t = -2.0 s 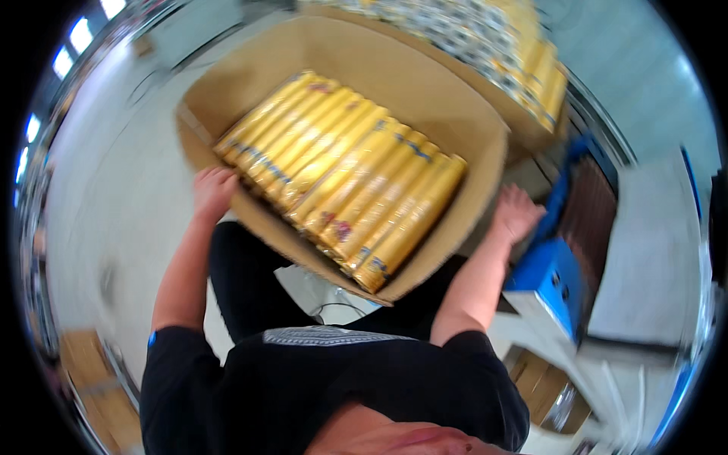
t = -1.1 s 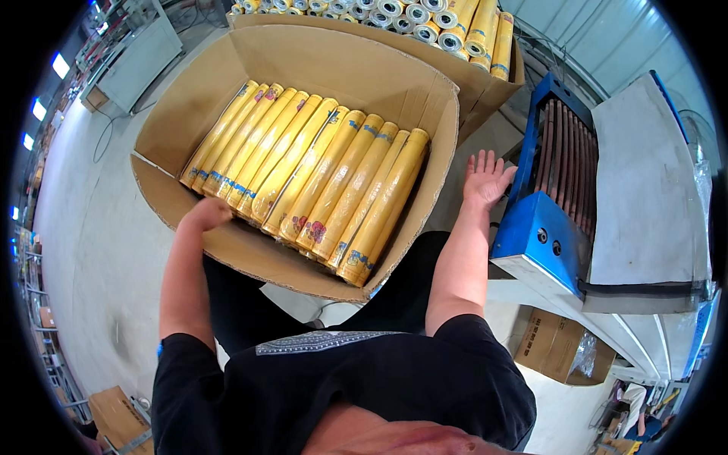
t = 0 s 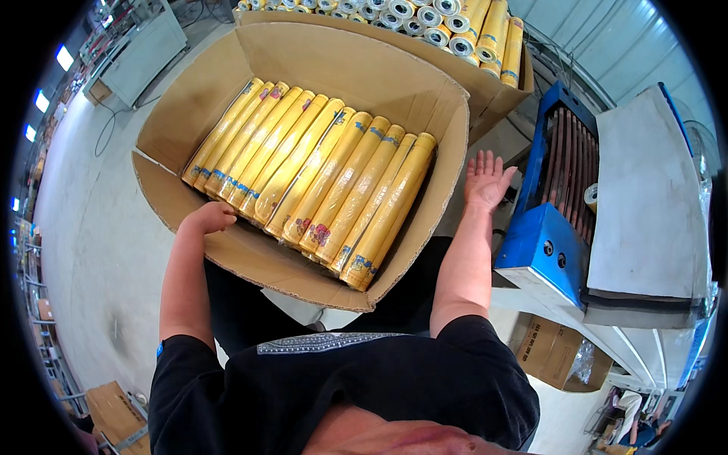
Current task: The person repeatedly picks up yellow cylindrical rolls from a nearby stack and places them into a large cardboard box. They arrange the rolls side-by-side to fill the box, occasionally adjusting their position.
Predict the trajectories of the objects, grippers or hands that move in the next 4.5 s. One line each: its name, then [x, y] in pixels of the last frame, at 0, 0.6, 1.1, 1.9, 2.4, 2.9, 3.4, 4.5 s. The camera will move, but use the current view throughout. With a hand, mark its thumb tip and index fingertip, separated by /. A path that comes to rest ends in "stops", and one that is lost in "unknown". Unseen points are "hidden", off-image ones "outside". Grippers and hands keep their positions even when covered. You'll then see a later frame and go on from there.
yellow plastic-wrapped roll: [593, 198] [593, 198] [570, 157] [419, 152] [196, 172] [233, 160] [335, 164] [352, 183]
yellow plastic-wrapped roll: hidden hidden hidden [564, 186] [546, 143] [347, 163] [356, 192] [370, 193]
left hand: [233, 221]/[231, 217] [235, 219]/[232, 215] [535, 150]/[572, 124] [283, 179]/[286, 139] [138, 214]/[139, 184] [230, 195]/[226, 167] [333, 192]/[326, 175] [337, 229]/[336, 195]
right hand: [516, 168]/[500, 158] [510, 165]/[494, 154] [493, 156]/[484, 140] [498, 162]/[500, 145] [540, 130]/[528, 121] [310, 192]/[325, 187] [329, 203]/[361, 201] [411, 180]/[428, 158]

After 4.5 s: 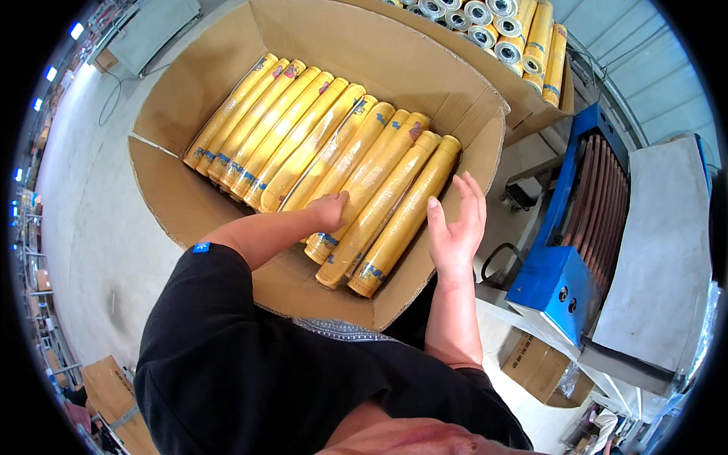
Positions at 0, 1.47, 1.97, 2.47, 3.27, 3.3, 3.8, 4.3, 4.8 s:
yellow plastic-wrapped roll: hidden hidden hidden hidden hidden hidden [604, 219] [597, 198] [557, 189]
left hand: [345, 229]/[347, 192] [363, 193]/[361, 174] [359, 200]/[359, 178] [192, 229]/[156, 213] [87, 375]/[84, 397] [90, 386]/[87, 412] unknown
right hand: [436, 204]/[459, 182] [459, 219]/[469, 201] [487, 180]/[469, 164] [487, 180]/[476, 175] [507, 188]/[493, 182] [505, 187]/[490, 181] [521, 204]/[515, 192] [583, 181]/[583, 173] [541, 212]/[528, 207]

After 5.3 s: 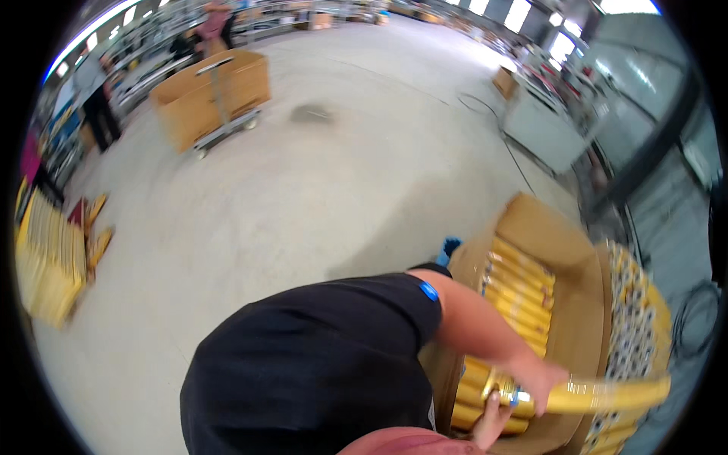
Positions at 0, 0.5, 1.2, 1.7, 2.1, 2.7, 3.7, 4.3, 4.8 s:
yellow plastic-wrapped roll: [574, 396] [507, 356] [494, 358] stops
left hand: [537, 415]/[557, 395] [492, 355]/[495, 340] [477, 358]/[491, 340] [481, 360]/[494, 349] [571, 218]/[569, 168] [499, 278]/[508, 262] [463, 297]/[462, 293] [458, 291]/[461, 287] [461, 288]/[463, 280]
right hand: [496, 397]/[516, 384] outside outside/[529, 451] [530, 452]/[530, 449] outside outside outside outside outside

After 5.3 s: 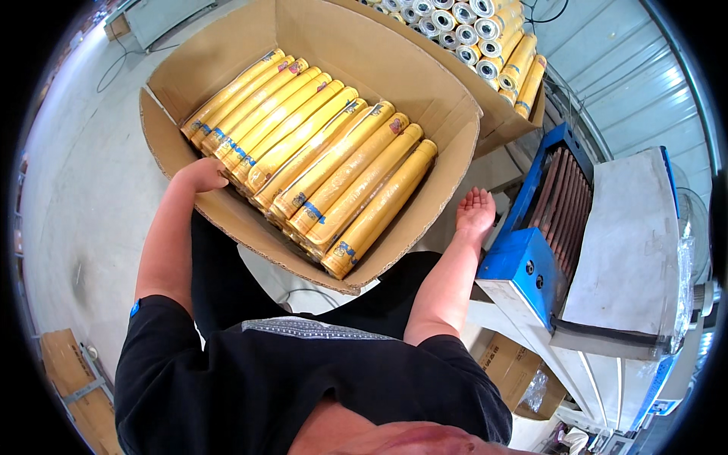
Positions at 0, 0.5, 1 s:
right hand: [490, 194]/[482, 188] [482, 186]/[475, 181] [484, 178]/[476, 172]

